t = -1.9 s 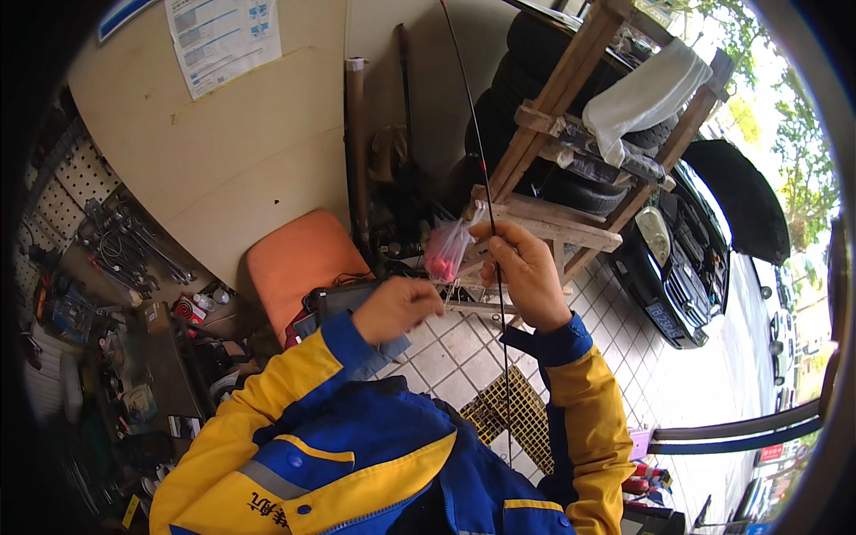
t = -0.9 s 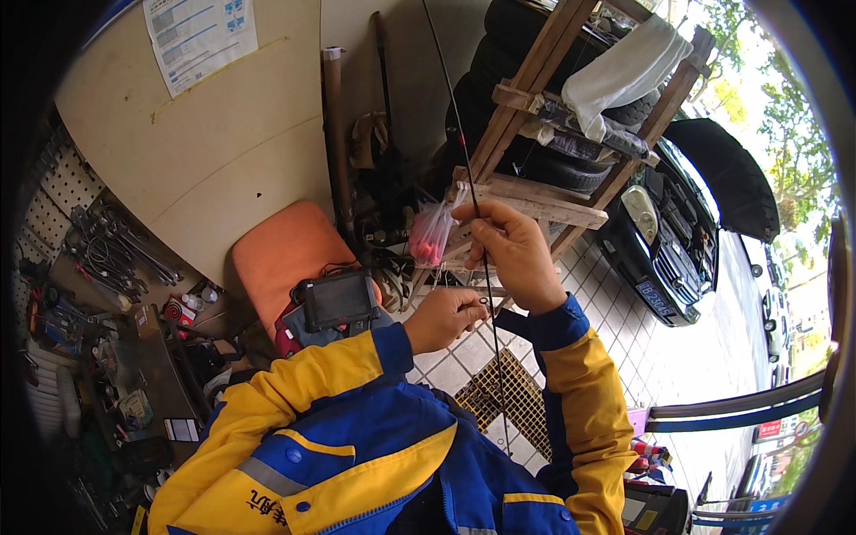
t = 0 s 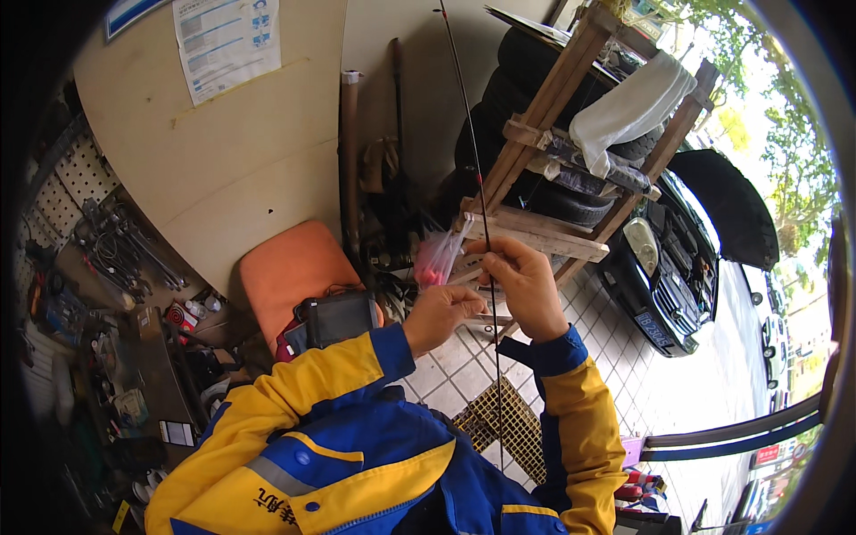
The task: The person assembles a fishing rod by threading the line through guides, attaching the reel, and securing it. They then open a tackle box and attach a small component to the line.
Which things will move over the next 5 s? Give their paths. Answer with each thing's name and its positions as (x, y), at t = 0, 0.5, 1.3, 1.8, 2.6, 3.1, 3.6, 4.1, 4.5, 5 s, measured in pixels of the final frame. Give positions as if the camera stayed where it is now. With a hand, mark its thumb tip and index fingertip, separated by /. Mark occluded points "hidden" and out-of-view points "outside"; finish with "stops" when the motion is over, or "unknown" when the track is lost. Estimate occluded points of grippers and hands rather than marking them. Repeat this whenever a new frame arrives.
thin black fishing rod tip section: (486, 230) (488, 219) (480, 207) (479, 219) (467, 197) (453, 181) (454, 181) (455, 182) (452, 181) (445, 176)
thin pale fishing line: hidden hidden hidden hidden (456, 193) (426, 114) (426, 116) (425, 117) (420, 108) (413, 100)
left hand: (482, 300)/(486, 305) (469, 233)/(476, 236) (465, 202)/(472, 207) (469, 192)/(477, 197) (444, 145)/(449, 151) (411, 40)/(421, 50) (411, 47)/(423, 58) (412, 48)/(422, 60) (405, 34)/(415, 46) (399, 28)/(408, 34)
right hand: (488, 258)/(474, 252) (489, 255)/(491, 247) (484, 258)/(486, 253) (480, 258)/(483, 252) (473, 258)/(477, 256) (462, 258)/(466, 257) (462, 257)/(464, 256) (464, 256)/(465, 255) (461, 257)/(462, 256) (454, 258)/(457, 258)

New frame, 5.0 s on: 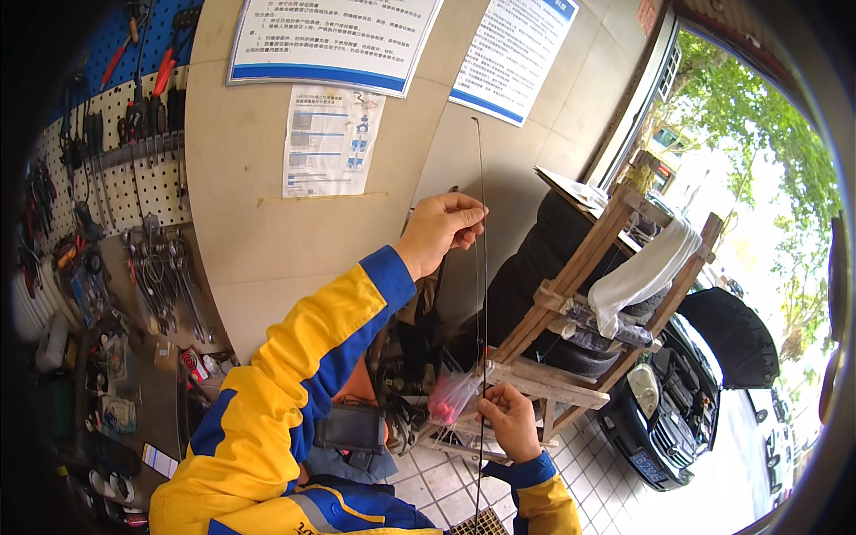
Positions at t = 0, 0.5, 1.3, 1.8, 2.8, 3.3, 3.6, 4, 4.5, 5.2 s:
thin black fishing rod tip section: (486, 334) (475, 334) (435, 324) (385, 291) (352, 287) stops
thin pale fishing line: (477, 274) (466, 273) (419, 214) (373, 160) (323, 155) (333, 155) stops
left hand: (479, 210)/(484, 215) (456, 199)/(460, 205) (402, 133)/(407, 136) (361, 124)/(367, 128) (317, 130)/(324, 139) (316, 134)/(329, 137) (316, 133)/(325, 135) (319, 126)/(328, 126) (333, 130)/(341, 136) (334, 122)/(339, 130)
right hand: (481, 401)/(482, 401) (472, 402)/(473, 401) (434, 407)/(436, 402) (380, 230)/(387, 209) (342, 222)/(334, 212) (346, 220)/(339, 207) stops

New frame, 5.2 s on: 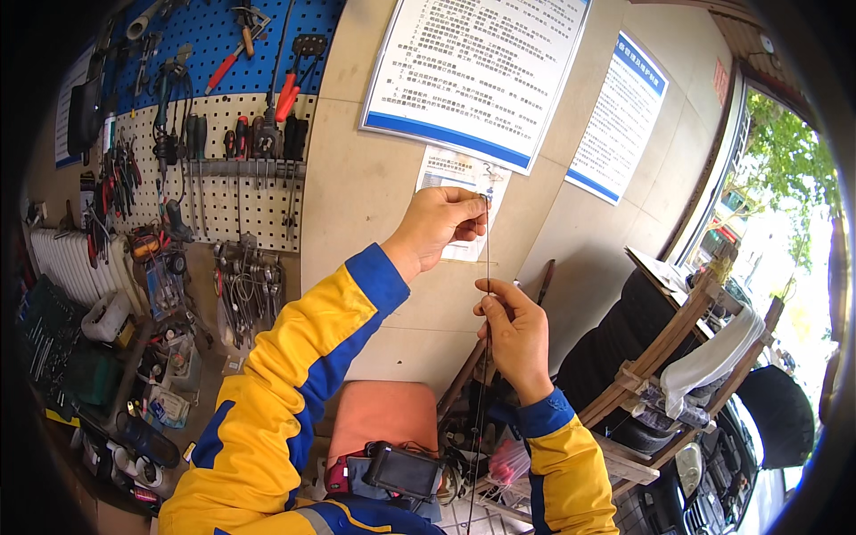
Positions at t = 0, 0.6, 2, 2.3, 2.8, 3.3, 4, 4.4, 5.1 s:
thin black fishing rod tip section: (486, 361) (485, 357) (487, 359) (485, 358) (506, 367) (501, 313) (431, 362) (452, 379) (642, 298)
thin pale fishing line: (484, 234) (480, 230) (482, 215) (481, 195) hidden hidden hidden hidden (591, 409)
left hand: (483, 202)/(487, 212) (473, 198)/(487, 195) (473, 182)/(482, 189) (460, 162)/(467, 169) (420, 307)/(421, 313) (478, 524)/(466, 526) outside outside outside
right hand: (486, 301)/(480, 286) (486, 302)/(478, 286) (487, 301)/(478, 286) (485, 302)/(478, 291) (504, 314)/(498, 295) (502, 327)/(505, 304) outside outside outside

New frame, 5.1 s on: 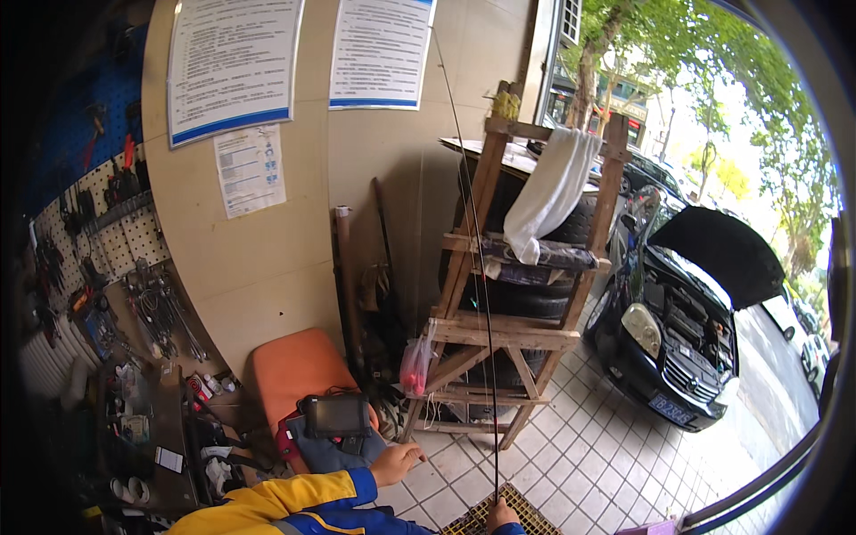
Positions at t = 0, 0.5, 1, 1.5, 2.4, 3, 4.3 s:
thin black fishing rod tip section: (467, 174) (451, 186) (448, 227) (441, 260) (453, 175) (521, 193) (438, 111)
black fishing rod handle section with reel: (496, 461) (474, 447) (455, 464) (443, 494) (449, 502) (477, 497) (488, 471)
thin pale fishing line: (427, 281) (420, 265) (436, 295) (420, 279) (393, 292) (393, 278) (439, 257)
left hand: (420, 451)/(423, 459) (425, 495)/(424, 499) (462, 497)/(455, 504) (454, 468)/(444, 484) (408, 431)/(412, 451) (353, 475)/(354, 481) (433, 410)/(436, 411)
right hand: (487, 507)/(495, 506) (469, 467)/(477, 466) (447, 430)/(457, 431) (469, 446)/(469, 439) (443, 526)/(440, 534) (460, 523)/(456, 532) (475, 504)/(476, 516)

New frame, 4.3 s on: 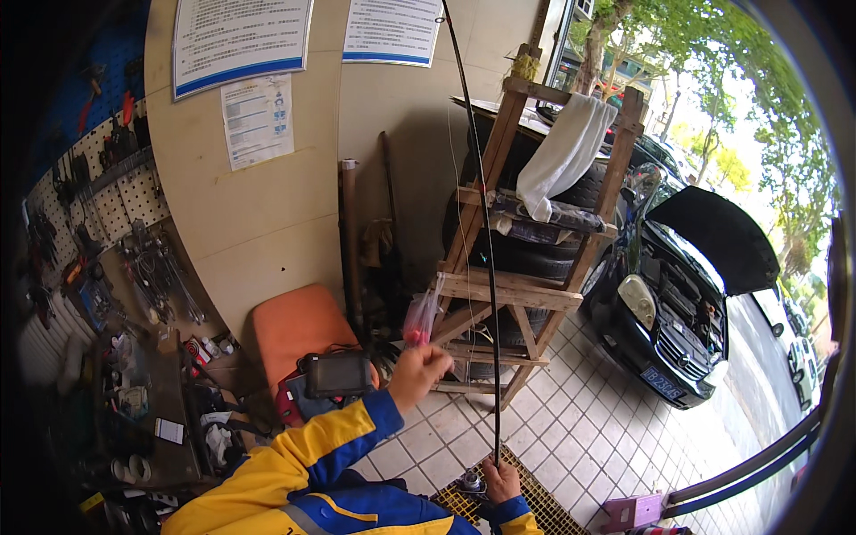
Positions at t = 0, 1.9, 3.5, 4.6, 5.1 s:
thin black fishing rod tip section: (460, 67) (421, 169) (445, 187) (409, 163) (428, 202)
black fishing rod handle section with reel: (498, 428) (465, 461) (479, 458) (461, 477) (507, 451)
thin pale fishing line: (459, 207) (442, 267) (417, 259) hidden hidden
left hand: (449, 362)/(451, 364) (435, 359)/(434, 363) (468, 425)/(478, 402) (422, 164)/(427, 191) (433, 219)/(446, 240)
right hand: (486, 462)/(486, 475) (464, 483)/(464, 490) (479, 482)/(471, 493) (464, 515)/(466, 524) (495, 497)/(483, 507)

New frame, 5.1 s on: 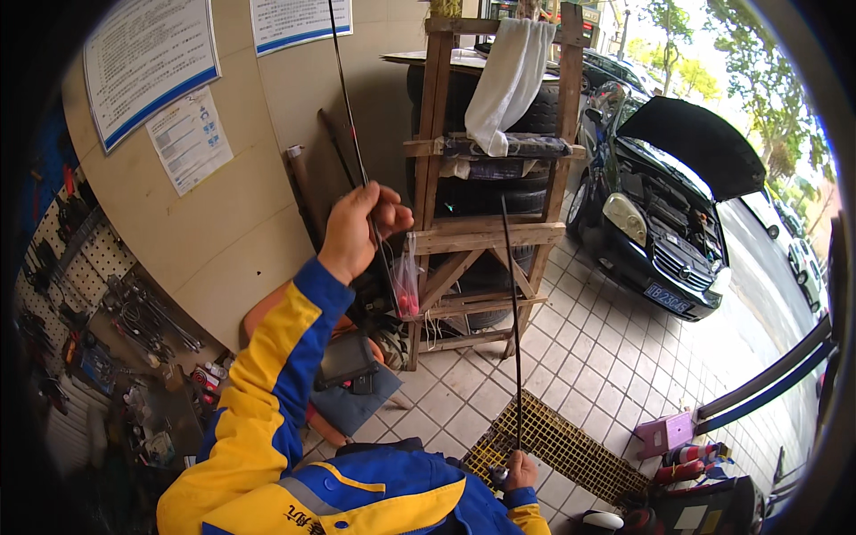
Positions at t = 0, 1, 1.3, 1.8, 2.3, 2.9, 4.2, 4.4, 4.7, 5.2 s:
thin black fishing rod tip section: (361, 167) (414, 203) (475, 159) (485, 214) (500, 222) (503, 229) (552, 100) (553, 125) (482, 165) (453, 146)
black fishing rod handle section with reel: (519, 401) (489, 334) (481, 317) (465, 348) (478, 346) (473, 340) (485, 334) (497, 319) (471, 293) (443, 301)
thin pale fishing line: hidden (475, 220) (493, 187) (486, 147) (487, 174) (506, 156) hidden hidden (360, 174) hidden
left hand: (370, 183)/(390, 200) (427, 374)/(440, 384) (433, 391)/(444, 403) (449, 412)/(457, 424) (456, 417)/(468, 420) (465, 395)/(474, 396) (428, 44)/(429, 54) (359, 79)/(367, 102) (351, 250)/(368, 265) (433, 356)/(428, 342)
right hand: (517, 450)/(508, 463) (501, 258)/(486, 280) (498, 225)/(480, 234) (486, 223)/(463, 237) (497, 231)/(476, 244) (498, 239)/(478, 253) (479, 351)/(456, 372) (493, 322)/(472, 344) (467, 289)/(453, 306) (439, 287)/(425, 305)

